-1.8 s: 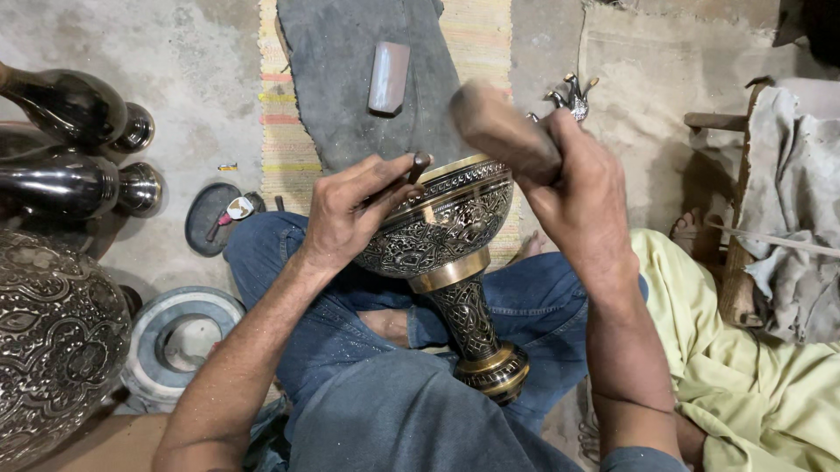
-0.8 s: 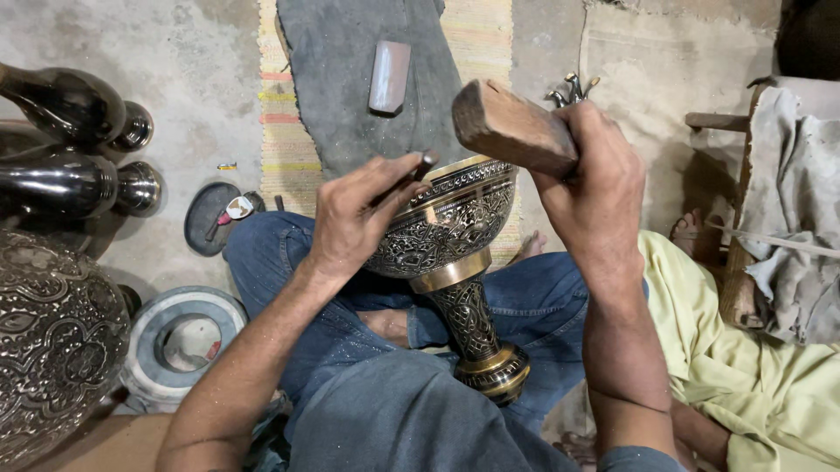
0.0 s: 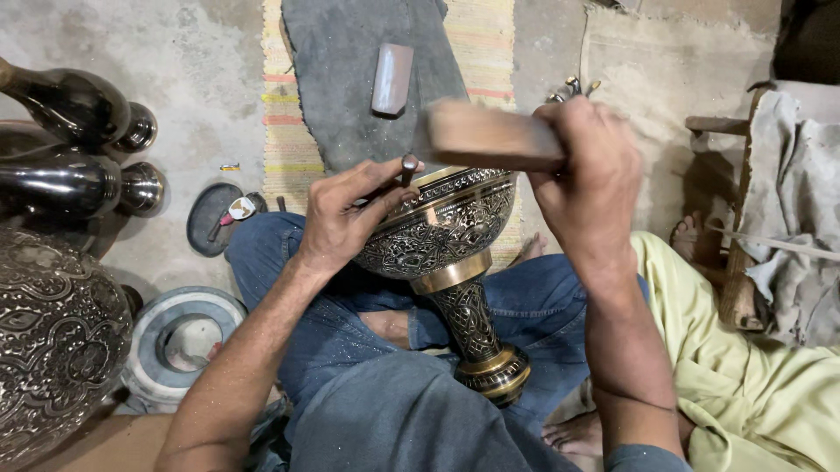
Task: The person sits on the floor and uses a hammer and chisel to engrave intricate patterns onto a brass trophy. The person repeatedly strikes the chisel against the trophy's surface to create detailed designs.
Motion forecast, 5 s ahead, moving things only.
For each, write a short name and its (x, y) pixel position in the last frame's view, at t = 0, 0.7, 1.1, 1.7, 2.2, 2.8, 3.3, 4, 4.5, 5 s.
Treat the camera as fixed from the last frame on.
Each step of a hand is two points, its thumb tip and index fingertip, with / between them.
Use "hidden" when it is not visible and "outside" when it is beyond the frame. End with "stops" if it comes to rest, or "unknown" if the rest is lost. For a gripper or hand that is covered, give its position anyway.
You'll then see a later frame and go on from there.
wooden block mallet: (514, 139) (515, 158) (514, 158) (514, 165) (499, 140) (523, 152) (519, 154) (508, 158) (494, 131) (509, 161)
small metal chisel: (408, 170) (404, 182) (404, 184) (410, 176) (414, 170) (392, 178) (392, 185) (395, 181) (398, 178) (397, 172)
left hand: (401, 194)/(407, 158) (401, 193)/(405, 161) (401, 195)/(408, 165) (400, 192)/(409, 168) (403, 191)/(407, 158) (389, 196)/(388, 163) stops
right hand: (533, 141)/(546, 121) (530, 171)/(535, 145) (527, 169)/(534, 141) (531, 171)/(531, 145) (523, 160)/(540, 129) (536, 153)/(531, 122) (522, 153)/(530, 129) (522, 159)/(524, 138) (503, 171)/(523, 140) (529, 170)/(524, 139)

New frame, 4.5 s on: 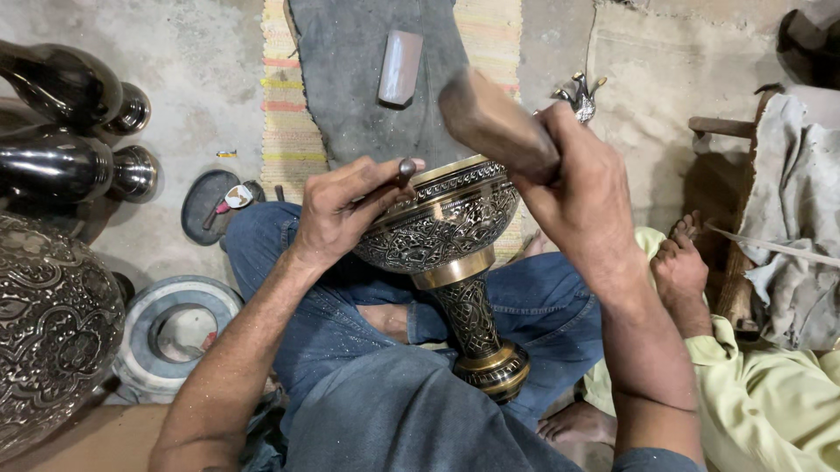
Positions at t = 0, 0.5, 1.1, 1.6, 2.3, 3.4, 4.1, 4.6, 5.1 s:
wooden block mallet: (507, 130) (520, 161) (503, 146) (520, 161) (568, 113) (582, 97) (564, 107) (569, 102) (589, 84)
small metal chisel: (404, 174) (404, 168) (404, 162) (454, 141) (523, 113) (514, 111) (510, 113) stops
left hand: (398, 195)/(405, 161) (396, 193)/(400, 163) (402, 185)/(403, 158) (397, 187)/(400, 158) (510, 142)/(519, 110) (502, 145)/(512, 112) (494, 145)/(500, 115) stops
right hand: (514, 171)/(536, 140) (540, 170)/(538, 139) (522, 158)/(542, 140) (538, 170)/(539, 141) (574, 157)/(590, 123) (588, 142)/(604, 120) (584, 150)/(593, 120) (593, 145)/(603, 116) (575, 146)/(593, 127)

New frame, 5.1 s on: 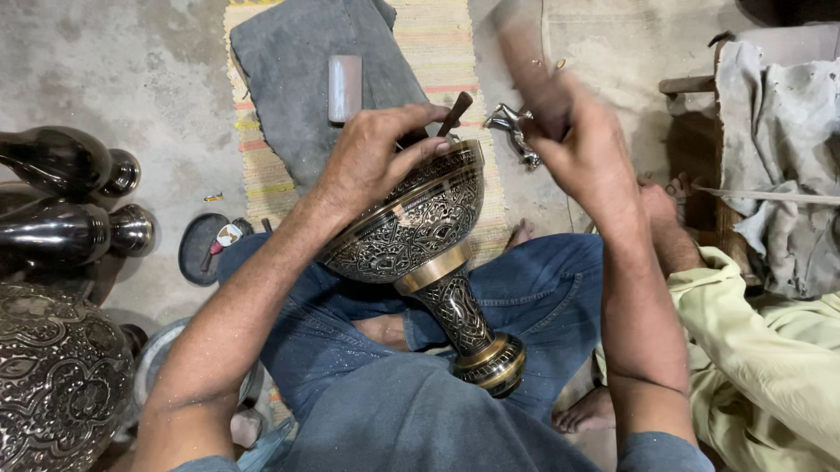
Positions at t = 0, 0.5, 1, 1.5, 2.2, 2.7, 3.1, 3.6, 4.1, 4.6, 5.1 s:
wooden block mallet: (532, 72) (516, 106) (528, 69) (504, 106) (500, 99) (508, 78) (504, 65) (515, 96) (495, 70) (511, 93) (489, 63)
small metal chisel: (451, 117) (445, 126) (444, 121) (436, 127) (434, 127) (429, 120) (425, 123) (415, 133) stops
left hand: (445, 150)/(449, 118) (440, 155)/(443, 125) (434, 154)/(435, 123) (430, 157)/(429, 129) (427, 158)/(428, 132) (424, 156)/(422, 123) (419, 157)/(418, 132) (414, 157)/(415, 127) (412, 162)/(413, 134) (407, 162)/(409, 135) (405, 164)/(404, 137)
right hand: (533, 134)/(544, 112) (545, 126)/(550, 103) (526, 128)/(540, 105) (534, 130)/(541, 106) (542, 123)/(539, 97) (530, 126)/(537, 93) (529, 109)/(543, 70) (529, 101)/(540, 83) (524, 118)/(540, 86) (525, 94)/(537, 79) (508, 118)/(523, 90)

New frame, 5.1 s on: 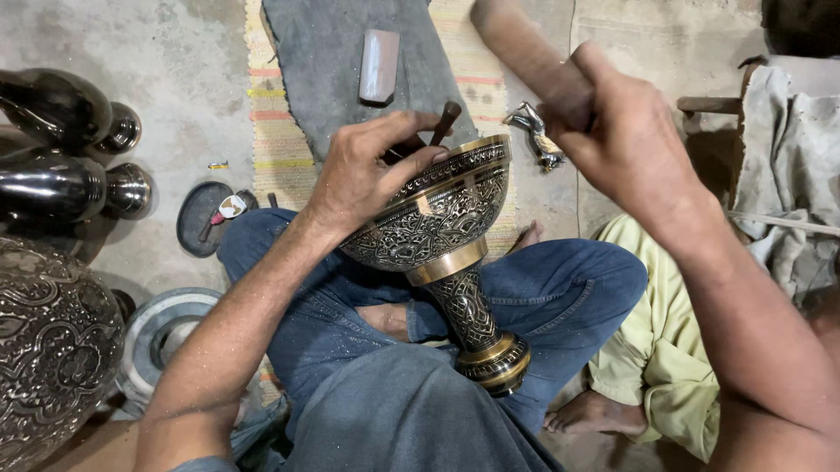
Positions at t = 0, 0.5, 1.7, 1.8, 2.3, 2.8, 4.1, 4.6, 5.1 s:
wooden block mallet: (538, 64) (552, 104) (539, 112) (525, 70) (540, 110) (504, 82) (534, 121) (485, 100) (527, 127)
small metal chisel: (444, 125) (433, 137) (424, 147) (430, 135) (415, 151) (416, 140) (398, 161) (398, 149) hidden
left hand: (434, 160)/(435, 131) (431, 155)/(435, 126) (420, 163)/(424, 140) (420, 168)/(424, 139) (414, 169)/(418, 146) (411, 170)/(413, 141) (400, 172)/(400, 140) (395, 176)/(404, 149) (391, 177)/(394, 149)
right hand: (549, 124)/(569, 97) (566, 114)/(577, 90) (545, 121)/(558, 90) (527, 136)/(549, 106) (559, 114)/(559, 84) (528, 133)/(542, 99) (560, 126)/(544, 94) (524, 143)/(534, 104) (548, 138)/(534, 93)

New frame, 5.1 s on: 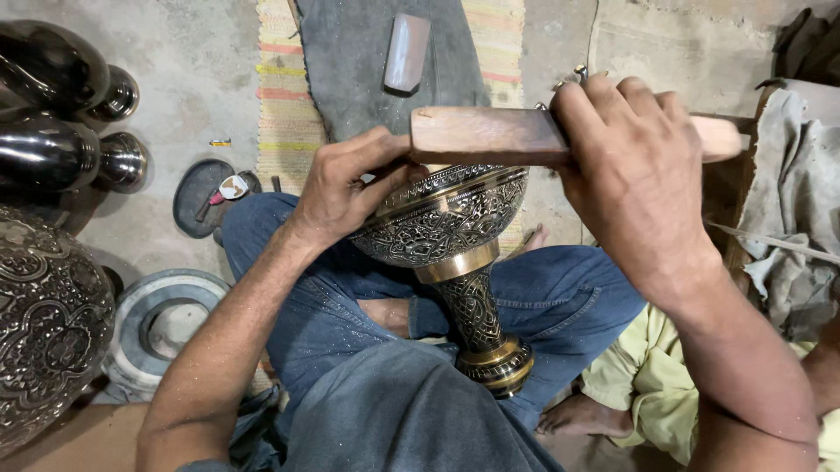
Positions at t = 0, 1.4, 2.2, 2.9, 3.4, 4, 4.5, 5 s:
wooden block mallet: (564, 138) (548, 142) (533, 145) (533, 150) (512, 139) (543, 145) (600, 115) (591, 132)
small metal chisel: hidden hidden hidden hidden (361, 141) (536, 108) (545, 117) (523, 118)
left hand: (413, 172)/(420, 143) (399, 170)/(406, 142) (399, 182)/(403, 163) (390, 183)/(394, 160) (378, 160)/(381, 135) (520, 144)/(529, 112) (535, 146)/(540, 113) (512, 142)/(521, 114)
right hand: (582, 151)/(580, 105) (557, 155)/(559, 116) (548, 141)/(551, 124) (548, 147)/(544, 119) (541, 173)/(552, 133) (545, 184)/(571, 146) (581, 149)/(608, 141) (607, 148)/(623, 145)

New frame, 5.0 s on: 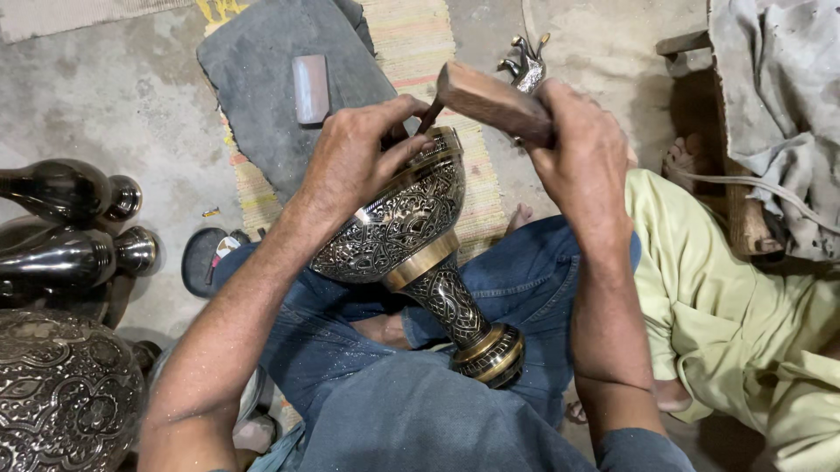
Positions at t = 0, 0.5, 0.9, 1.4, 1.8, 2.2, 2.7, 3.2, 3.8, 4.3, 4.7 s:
wooden block mallet: (505, 108) (512, 71) (511, 68) (485, 100) (480, 101) (477, 102) (488, 72) (471, 101) (457, 100) (464, 114) (472, 81)
small metal chisel: (428, 119) (426, 110) (422, 109) (417, 119) (416, 120) (411, 126) (409, 118) (399, 127) (398, 125) (396, 134) (396, 134)
left hand: (425, 145)/(426, 117) (422, 142)/(421, 111) (417, 142)/(415, 113) (415, 147)/(413, 118) (411, 152)/(410, 123) (407, 155)/(408, 123) (403, 153)/(400, 119) (399, 153)/(394, 120) (395, 154)/(390, 129) (394, 161)/(388, 131) (396, 168)/(392, 133)
right hand: (529, 117)/(540, 110) (510, 130)/(529, 107) (505, 124)/(524, 101) (514, 119)/(521, 95) (508, 113)/(515, 101) (507, 112)/(515, 103) (492, 126)/(510, 100) (502, 111)/(512, 99) (497, 125)/(501, 108) (498, 140)/(501, 111) (496, 130)/(510, 106)

